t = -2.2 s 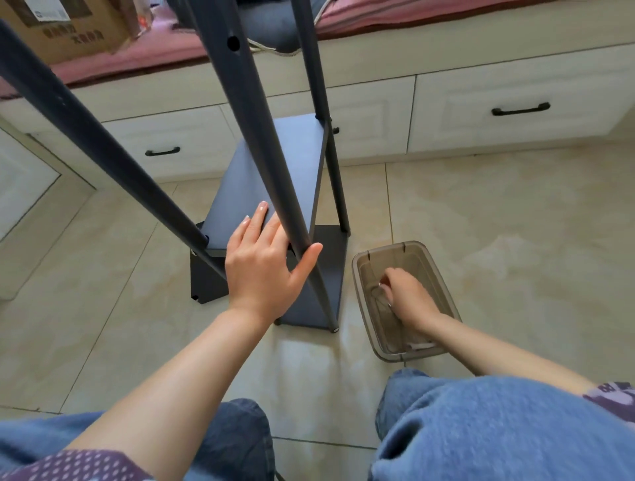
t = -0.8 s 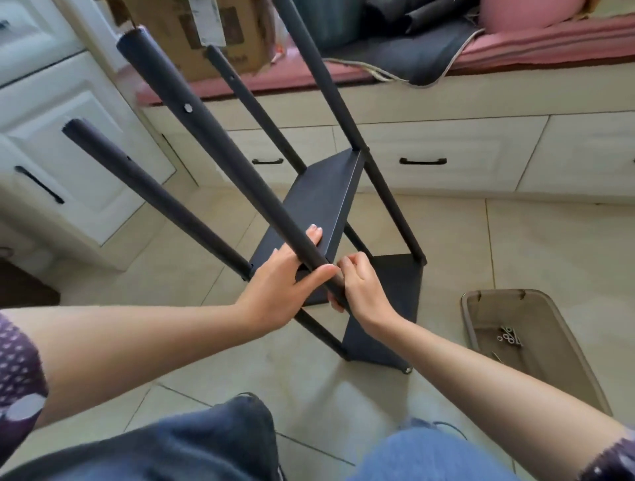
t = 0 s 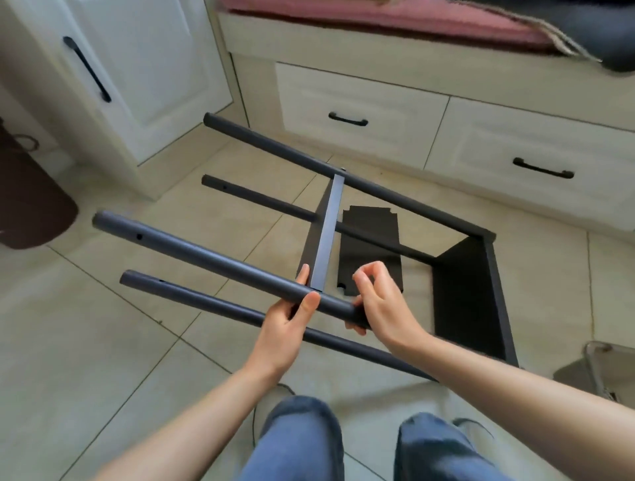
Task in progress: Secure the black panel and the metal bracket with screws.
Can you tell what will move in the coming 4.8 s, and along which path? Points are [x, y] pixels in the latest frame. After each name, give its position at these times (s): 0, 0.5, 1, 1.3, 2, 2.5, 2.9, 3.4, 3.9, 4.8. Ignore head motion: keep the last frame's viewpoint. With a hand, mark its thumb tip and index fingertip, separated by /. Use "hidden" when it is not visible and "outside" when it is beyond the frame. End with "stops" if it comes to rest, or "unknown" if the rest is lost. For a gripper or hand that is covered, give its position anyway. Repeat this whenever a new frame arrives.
black metal shelf rack: [323, 238] [305, 251] [305, 269] [304, 272] [305, 272] [307, 269] stops
small silver nut: hidden hidden hidden hidden hidden hidden [309, 327] [296, 324] hidden hidden
left hand: [317, 295]/[306, 262] [290, 301]/[283, 278] [291, 330]/[292, 331] [289, 332]/[292, 337] [293, 337]/[249, 315] [299, 340]/[308, 294] [301, 339]/[306, 296] [301, 339]/[301, 288] stops
right hand: [355, 271]/[354, 278] [328, 283]/[328, 292] [321, 305]/[323, 315] [318, 313]/[319, 323] [311, 315]/[315, 325] [313, 316]/[317, 326] [305, 325]/[309, 333] [292, 325]/[291, 327] [289, 329]/[288, 332] [290, 330]/[286, 337]

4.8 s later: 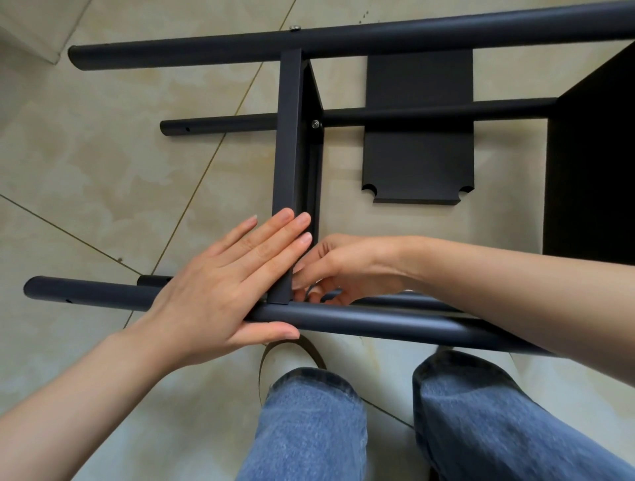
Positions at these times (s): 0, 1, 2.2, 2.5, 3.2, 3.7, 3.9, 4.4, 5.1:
left hand: [305, 315]/[299, 224] [306, 317]/[299, 225] [306, 317]/[301, 224] [306, 317]/[301, 224] [306, 318]/[289, 211] stops
right hand: [289, 288]/[284, 297] [285, 289]/[292, 300] [285, 291]/[289, 298] [286, 288]/[292, 299] [286, 293]/[296, 302] [286, 291]/[299, 302] [286, 292]/[294, 302] stops

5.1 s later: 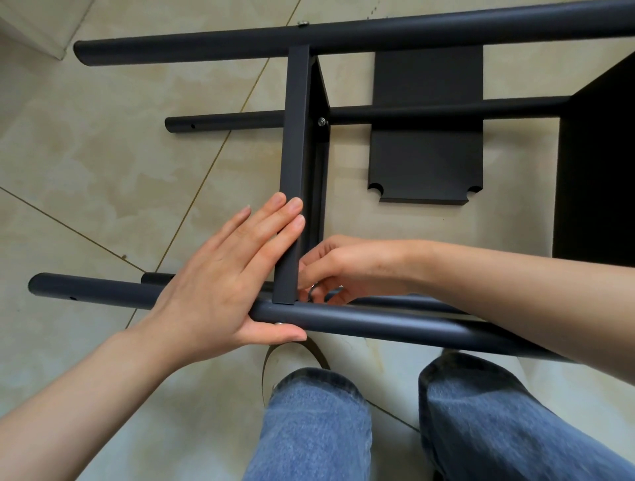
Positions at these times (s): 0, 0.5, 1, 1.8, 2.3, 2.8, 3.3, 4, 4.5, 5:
black metal shelf rack: [304, 177] [303, 177] [303, 177] [303, 176] [304, 177] [304, 177] [304, 177] [302, 178] [304, 187] [305, 196]
left hand: [311, 323]/[293, 212] [312, 324]/[294, 212] [311, 323]/[293, 211] [311, 322]/[292, 213] [312, 323]/[294, 213] [313, 322]/[294, 212] [312, 323]/[294, 213] [312, 321]/[295, 210] [309, 323]/[299, 208] [213, 308]/[222, 268]
right hand: [290, 290]/[297, 300] [286, 289]/[295, 304] [292, 290]/[299, 299] [296, 291]/[305, 299] [294, 291]/[307, 301] [296, 291]/[311, 300] [294, 295]/[304, 300] [295, 292]/[300, 301] [321, 297]/[341, 320] [349, 336]/[354, 332]

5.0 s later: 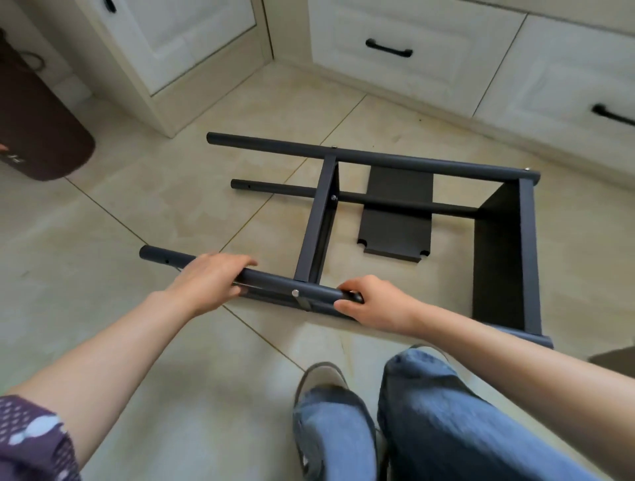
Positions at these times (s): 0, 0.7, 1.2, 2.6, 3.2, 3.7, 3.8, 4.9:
black metal shelf rack: [321, 223] [353, 184] [441, 166] [583, 167] [605, 170] [612, 177] [620, 184] outside
left hand: [247, 287]/[259, 264] [267, 193]/[284, 190] [512, 91]/[553, 86] unknown
right hand: [335, 301]/[337, 306] [397, 281]/[382, 262] [552, 283]/[540, 268] outside outside outside outside outside

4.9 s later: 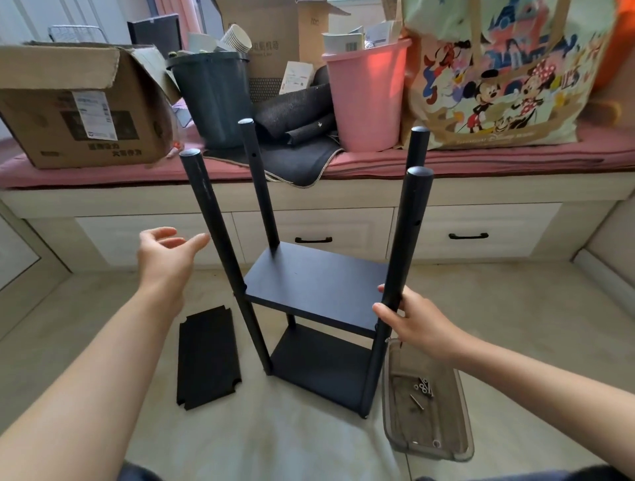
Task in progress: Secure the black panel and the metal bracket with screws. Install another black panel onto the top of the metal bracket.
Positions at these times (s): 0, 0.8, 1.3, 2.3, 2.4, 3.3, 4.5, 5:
black metal shelf rack: [317, 286] [319, 290] [307, 286] stops
black panel with notched corners: [207, 355] [207, 355] [207, 355] [207, 355] [207, 355] [182, 371] [125, 336] [221, 246]
left hand: [204, 232]/[176, 229] [232, 280]/[228, 262] [206, 288]/[205, 271] [157, 414]/[161, 408] [167, 412]/[168, 403] [156, 399]/[154, 405] outside outside/[36, 269]
right hand: [371, 304]/[378, 299] [395, 275]/[403, 269] [379, 309]/[388, 309] [220, 405]/[225, 406] [216, 403]/[233, 395] [199, 388]/[209, 385] [224, 326]/[221, 324] [361, 200]/[345, 207]

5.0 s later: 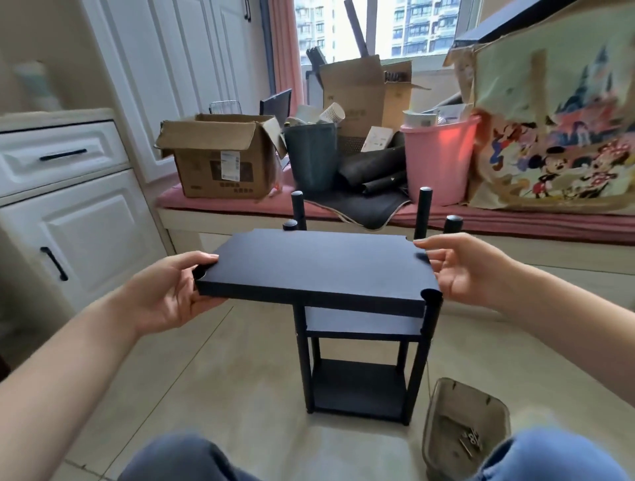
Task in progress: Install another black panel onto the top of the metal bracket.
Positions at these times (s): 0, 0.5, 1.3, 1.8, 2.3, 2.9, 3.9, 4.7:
black panel with notched corners: [319, 266] [345, 209] [365, 204] [366, 210] [365, 209] [367, 209] [368, 209] [362, 210]
left hand: [218, 261]/[232, 263] [246, 199]/[258, 204] [294, 191]/[297, 204] [294, 203]/[298, 213] [294, 204]/[300, 212] [292, 204]/[306, 221] [299, 213]/[304, 224] [294, 205]/[306, 214]
right hand: [410, 250]/[400, 253] [434, 195]/[428, 198] [433, 198]/[431, 198] [429, 198]/[428, 199] [427, 193]/[431, 197] [426, 191]/[431, 198] [426, 193]/[429, 199] [421, 192]/[426, 199]

